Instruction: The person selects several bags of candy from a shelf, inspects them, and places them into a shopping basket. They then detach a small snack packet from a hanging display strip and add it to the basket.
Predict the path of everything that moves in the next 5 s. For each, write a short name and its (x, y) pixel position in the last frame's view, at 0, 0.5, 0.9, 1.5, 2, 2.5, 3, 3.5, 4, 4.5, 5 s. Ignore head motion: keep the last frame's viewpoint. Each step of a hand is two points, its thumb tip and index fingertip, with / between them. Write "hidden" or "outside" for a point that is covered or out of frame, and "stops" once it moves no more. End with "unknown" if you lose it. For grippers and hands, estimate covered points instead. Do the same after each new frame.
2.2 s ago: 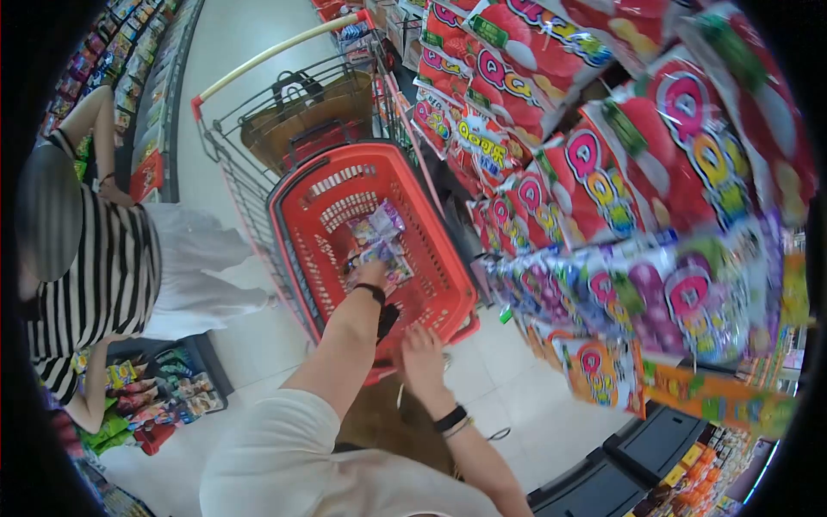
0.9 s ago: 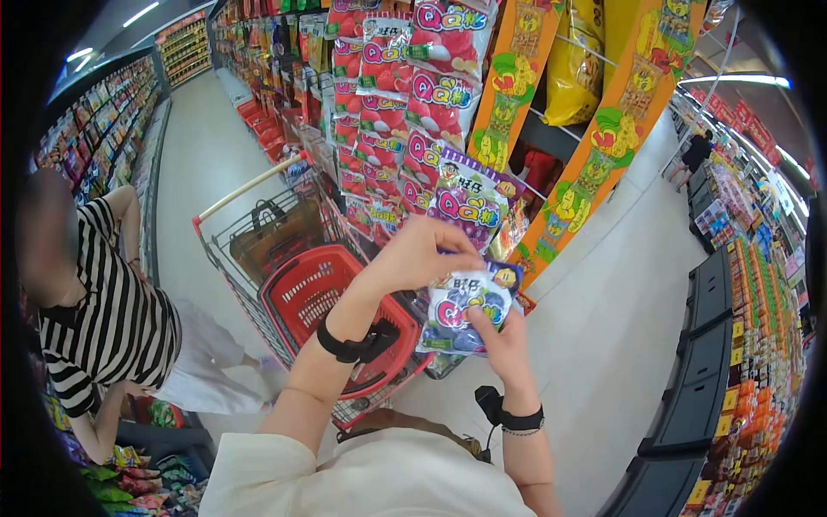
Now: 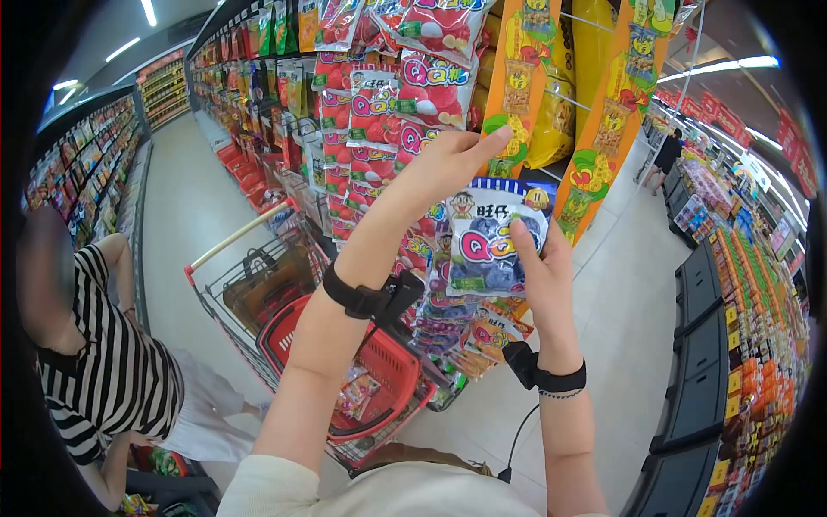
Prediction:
blue blueberry QQ candy bag: (496, 240) (505, 236) (499, 247) (489, 226) (478, 234) stops
purple grape QQ candy bag: (342, 343) (342, 343) (342, 343) (342, 343) (342, 343) (337, 355) (353, 332) (441, 336) (510, 309) (510, 193) (518, 160)
left hand: (504, 137)/(487, 155) (524, 157)/(497, 174) (526, 169)/(512, 172) (481, 195)/(474, 160) (332, 317)/(323, 316) (353, 352)/(337, 343) (354, 339)/(351, 334) (429, 339)/(436, 327) (477, 262)/(475, 248) (507, 71)/(486, 69) (531, 63)/(518, 69)
right hand: (519, 221)/(512, 213) (541, 199)/(522, 199) (534, 212)/(516, 217) (505, 289)/(516, 268) (372, 383)/(372, 372) (373, 411)/(372, 407) (403, 362)/(403, 357) (472, 353)/(456, 355) (509, 326)/(509, 314) (520, 191)/(526, 176) (543, 126)/(534, 128)

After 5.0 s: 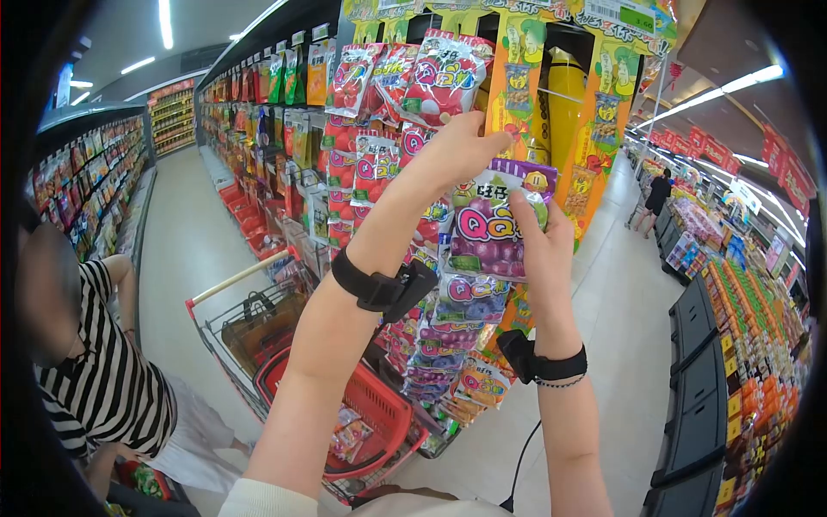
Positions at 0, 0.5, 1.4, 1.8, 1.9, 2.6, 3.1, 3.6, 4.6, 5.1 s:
purple grape QQ candy bag: (499, 221) (498, 228) (483, 224) (476, 232) stops
orange QQ candy bag: hidden hidden hidden hidden hidden (326, 408) (402, 416) (491, 426) (457, 392) (465, 391)
left hand: (510, 136)/(500, 139) (514, 140)/(503, 140) (455, 199)/(448, 166) (329, 351)/(320, 350) (334, 393)/(326, 392) (329, 403)/(330, 409) (380, 393)/(387, 385) (476, 400)/(484, 400) (467, 377)/(488, 396) (474, 379)/(496, 394)
right hand: (517, 193)/(511, 194) (518, 190)/(504, 205) (489, 327)/(497, 297) (376, 421)/(374, 409) (367, 442)/(365, 432) (368, 448)/(367, 443) (413, 425)/(413, 401) (479, 411)/(459, 432) (523, 426)/(511, 416) (504, 426)/(493, 419)

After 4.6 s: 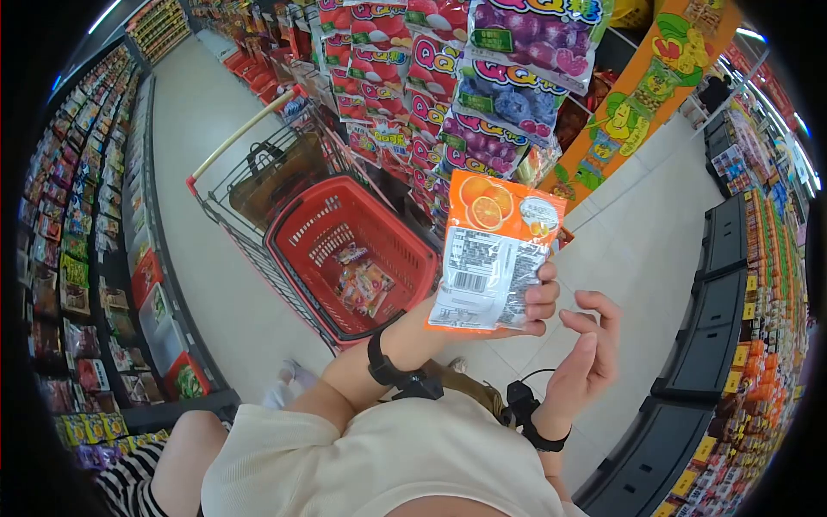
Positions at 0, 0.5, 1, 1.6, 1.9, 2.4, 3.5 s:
orange QQ candy bag: (494, 253) (505, 251) (518, 290) (558, 296) (570, 286) (571, 283) (567, 292)
left hand: (513, 240)/(539, 273) (523, 243)/(551, 271) (517, 243)/(534, 248) (567, 185)/(566, 164) (600, 209)/(588, 222) (591, 221)/(570, 230) (588, 247)/(586, 235)
right hand: (583, 335)/(567, 311) (558, 328)/(542, 310) (546, 317)/(557, 279) (583, 288)/(572, 283) (595, 268)/(584, 265) (594, 258)/(583, 260) (583, 266)/(581, 268)

